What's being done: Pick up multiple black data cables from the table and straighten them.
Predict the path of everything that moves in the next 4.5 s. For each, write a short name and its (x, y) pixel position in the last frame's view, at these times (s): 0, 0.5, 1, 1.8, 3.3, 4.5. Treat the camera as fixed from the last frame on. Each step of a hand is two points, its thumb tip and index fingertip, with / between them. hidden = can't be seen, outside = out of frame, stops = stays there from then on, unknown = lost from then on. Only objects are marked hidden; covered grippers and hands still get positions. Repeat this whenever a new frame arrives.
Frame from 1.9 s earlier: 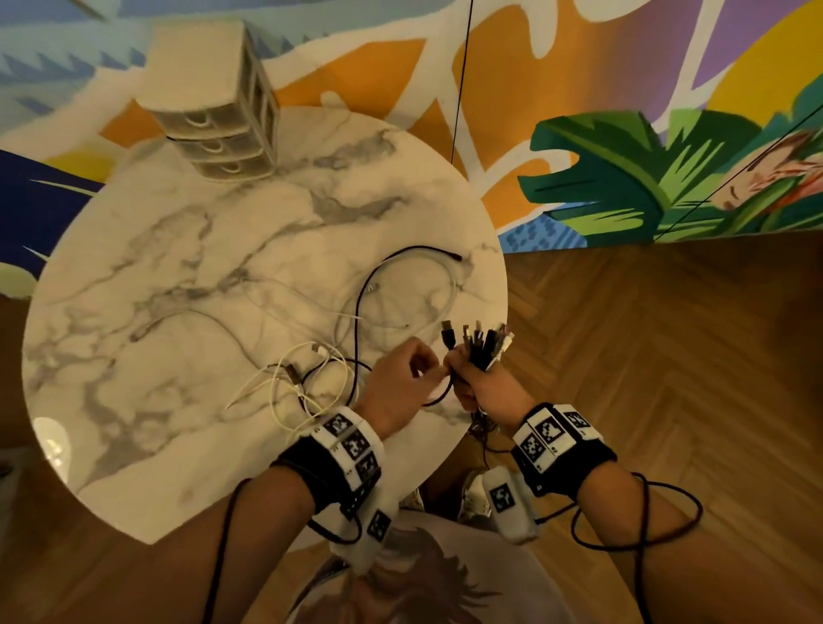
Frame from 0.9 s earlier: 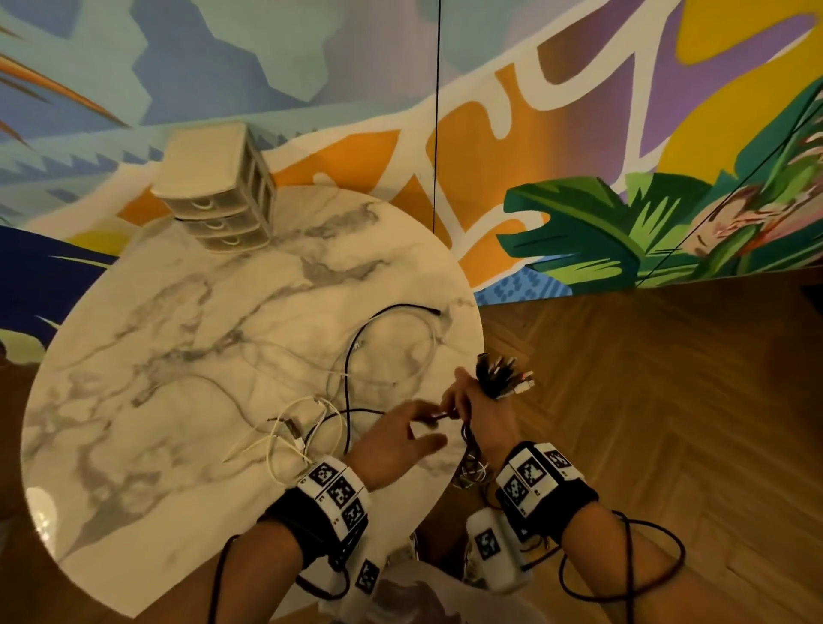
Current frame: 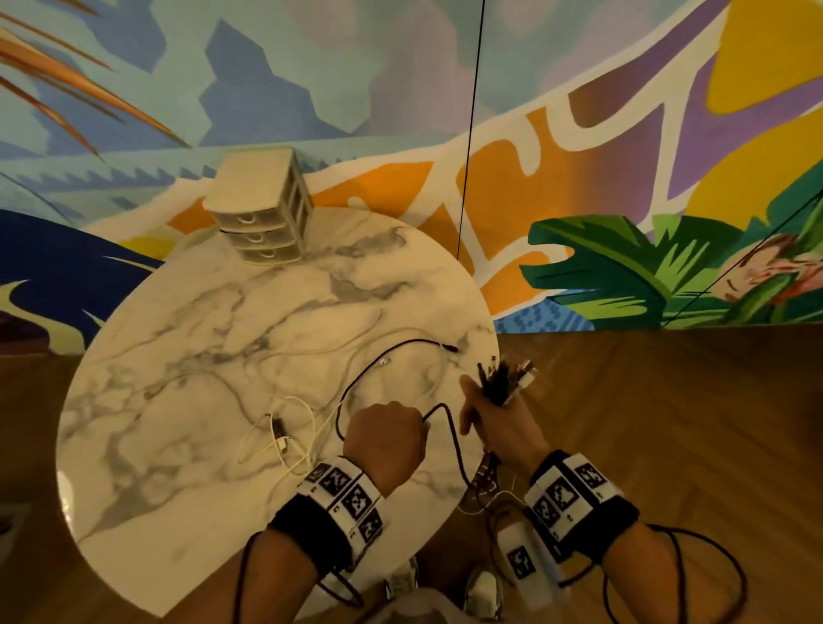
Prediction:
bundle of data cables: (496, 399) (461, 412) (466, 438) (508, 396) (622, 382) (607, 328)
black data cable: (354, 418) (351, 411) (360, 417) (440, 412) hidden hidden
left hand: (427, 419)/(404, 428) (423, 429)/(407, 441) (455, 453)/(440, 448) (480, 413)/(464, 418) (673, 370)/(652, 397) (721, 269)/(654, 290)
right hand: (461, 374)/(465, 426) (433, 417)/(444, 438) (445, 444)/(449, 463) (480, 373)/(468, 389) (571, 439)/(578, 445) (622, 490)/(631, 504)

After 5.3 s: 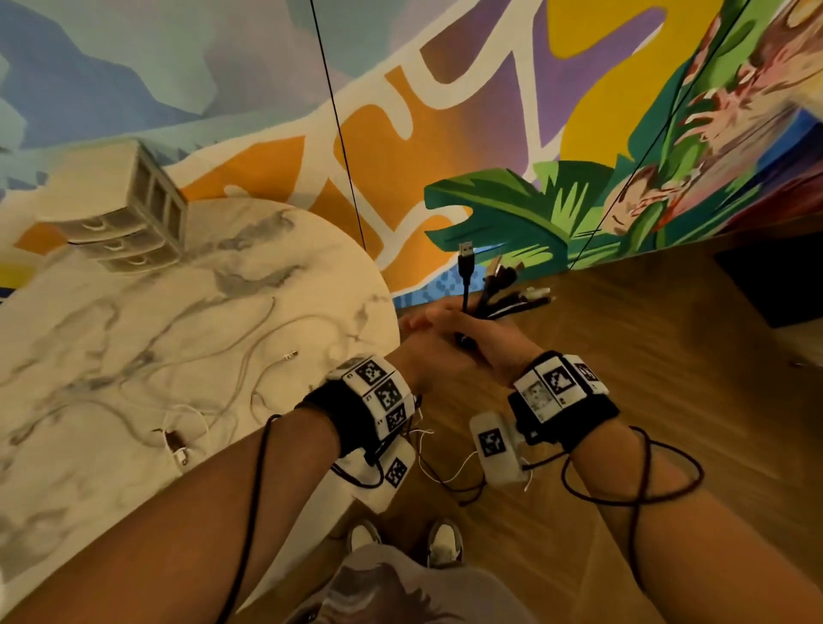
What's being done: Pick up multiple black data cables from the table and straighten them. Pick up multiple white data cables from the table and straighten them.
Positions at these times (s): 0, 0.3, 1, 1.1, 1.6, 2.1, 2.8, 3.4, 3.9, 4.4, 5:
bundle of data cables: (478, 315) (453, 331) (477, 391) (466, 386) (418, 414) (351, 416) (336, 431) (395, 429) (335, 407) (410, 384) (308, 378)
thin cream-white data cable: (180, 437) (180, 437) (180, 437) (180, 437) (180, 437) (197, 477) (176, 477) (212, 480) (172, 487) (258, 393) (280, 376)
left hand: (474, 353)/(474, 331) (447, 371)/(450, 355) (498, 371)/(498, 346) (490, 378)/(485, 332) (278, 440)/(275, 432) (312, 442)/(315, 449) (313, 407)/(322, 415) (283, 491)/(286, 500) (303, 417)/(295, 419) (192, 429)/(201, 445) (255, 381)/(249, 397)
right hand: (428, 311)/(417, 328) (422, 302)/(442, 345) unknown

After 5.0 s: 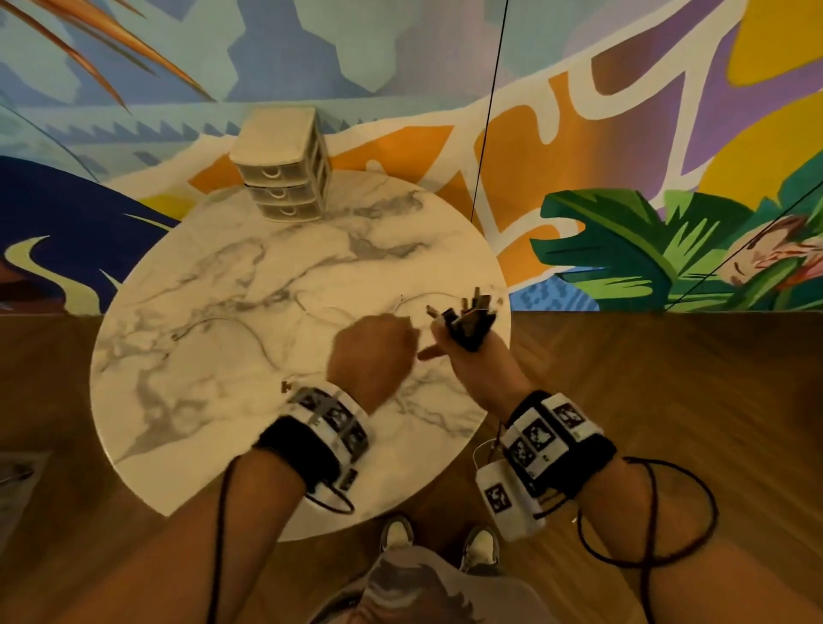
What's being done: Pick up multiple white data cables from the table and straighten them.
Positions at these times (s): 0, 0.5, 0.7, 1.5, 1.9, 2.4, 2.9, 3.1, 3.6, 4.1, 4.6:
bundle of data cables: (468, 332) (531, 328) (539, 326) (523, 329) (559, 354) (566, 350) (632, 382) (656, 388) (690, 379) (687, 322) (637, 299)
thin cream-white data cable: (414, 332) (392, 330) (382, 324) (428, 362) (522, 359) (526, 368) (582, 401) (572, 405) hidden hidden hidden
left hand: (415, 325)/(401, 340) (333, 346)/(329, 357) (296, 340)/(292, 348) (392, 289)/(397, 326) (363, 362)/(362, 384) (456, 357)/(468, 397) (574, 429)/(567, 387) (563, 391)/(570, 404) (671, 411)/(684, 370) (709, 323)/(688, 340) (681, 285)/(634, 290)
right hand: (436, 320)/(432, 348) (512, 290)/(485, 309) (529, 280)/(497, 297) (503, 300)/(473, 325) (546, 313)/(516, 336) (556, 308)/(526, 332) (609, 344)/(583, 373) (638, 339)/(605, 365) (705, 325)/(648, 342) (601, 365)/(604, 374) (603, 399)/(607, 412)

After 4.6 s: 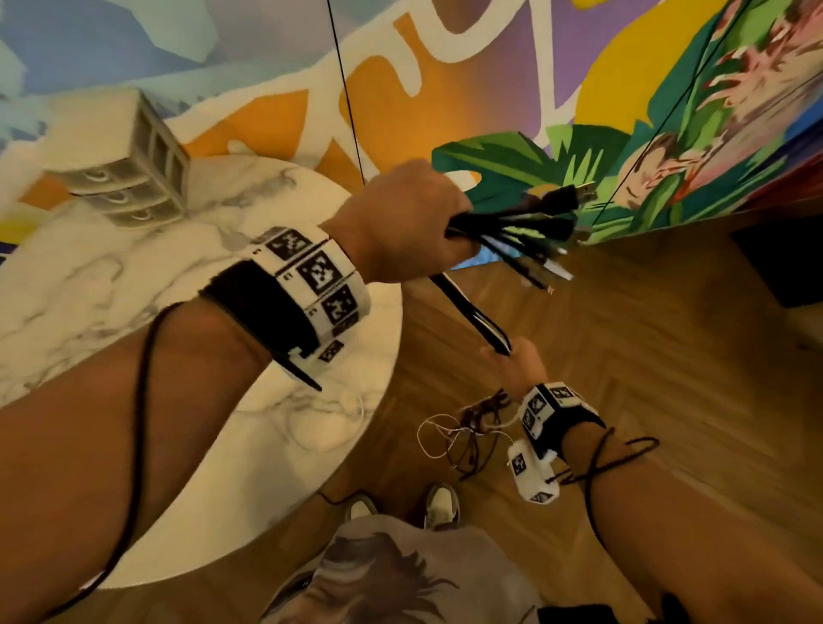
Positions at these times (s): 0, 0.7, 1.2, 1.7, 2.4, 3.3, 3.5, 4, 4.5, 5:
bundle of data cables: (476, 251) (506, 278) (499, 258) (477, 170) (472, 259) (444, 254) (449, 285) (441, 292) (434, 322) (436, 354)
left hand: (477, 234)/(443, 247) (489, 265)/(470, 280) (516, 241)/(493, 267) (474, 131)/(453, 166) (479, 260)/(479, 252) (473, 243)/(453, 280) (466, 290)/(479, 282) (442, 322)/(431, 328) (451, 275)/(446, 252) (315, 380)/(321, 365)
right hand: (484, 352)/(486, 365) (487, 326)/(506, 343) (462, 343)/(479, 353) (495, 394)/(509, 411) (443, 312)/(438, 283) (463, 346)/(456, 318) (441, 302)/(415, 280) (426, 255)/(433, 296) (390, 302)/(405, 314) (412, 332)/(425, 356)

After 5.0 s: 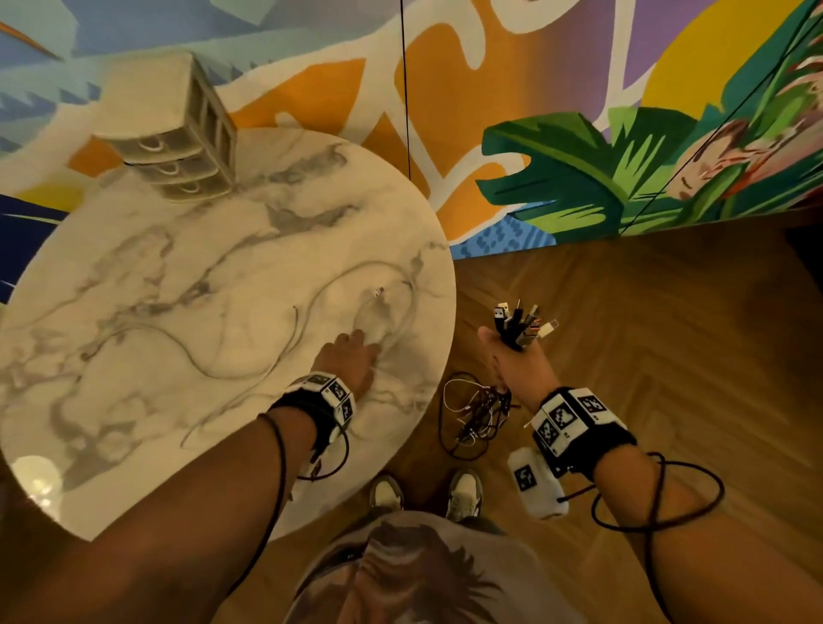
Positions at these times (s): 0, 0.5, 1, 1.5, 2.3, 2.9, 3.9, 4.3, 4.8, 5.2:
bundle of data cables: (508, 354) (517, 356) (498, 352) (465, 334) (463, 336) (467, 333) (531, 312) (437, 325) (508, 309) (563, 313)
white data cable: (358, 337) (353, 375) (416, 408) (430, 436) (429, 445) (422, 441) (389, 374) (392, 361) (409, 298) (453, 306)
left hand: (369, 369)/(373, 353) (364, 333)/(349, 327) (394, 310)/(385, 314) (435, 339)/(424, 340) (442, 306)/(437, 316) (447, 283)/(447, 294) (338, 405)/(334, 417) (370, 283)/(355, 298) (343, 329)/(344, 344) (323, 233)/(340, 274)
right hand: (481, 329)/(498, 355) (491, 336)/(508, 364) (473, 325)/(459, 351) (434, 316)/(428, 328) (437, 327)/(438, 342) (430, 327)/(442, 342) (554, 245)/(547, 288) (411, 307)/(412, 327) (498, 236)/(482, 257) (566, 231)/(539, 258)

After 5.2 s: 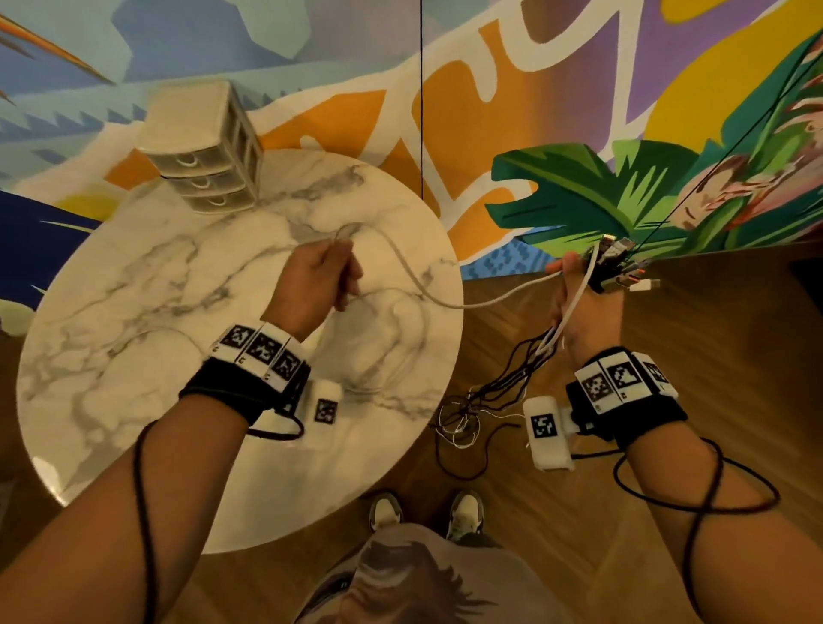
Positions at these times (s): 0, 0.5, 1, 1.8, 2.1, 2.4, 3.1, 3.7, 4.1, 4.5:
bundle of data cables: (566, 322) (634, 362) (655, 368) (636, 288) (581, 260) (542, 244) (591, 288) (605, 280) (611, 177) (599, 171)
white data cable: (463, 305) (593, 377) (530, 420) hidden hidden hidden hidden hidden hidden hidden
left hand: (345, 240)/(358, 278) (486, 408)/(507, 376) (468, 373)/(483, 362) (630, 309)/(647, 311) (617, 252)/(590, 267) (583, 204)/(555, 227) (607, 267)/(567, 282) (625, 275)/(604, 296) (663, 155)/(625, 170) (640, 152)/(623, 160)
right hand: (569, 245)/(544, 270) (608, 306)/(589, 320) (641, 314)/(617, 309) (610, 260)/(585, 278) (523, 336)/(532, 353) (530, 372)/(553, 391) (556, 382)/(562, 399) (553, 342)/(570, 356) (570, 408)/(573, 411) (619, 371)/(617, 376)

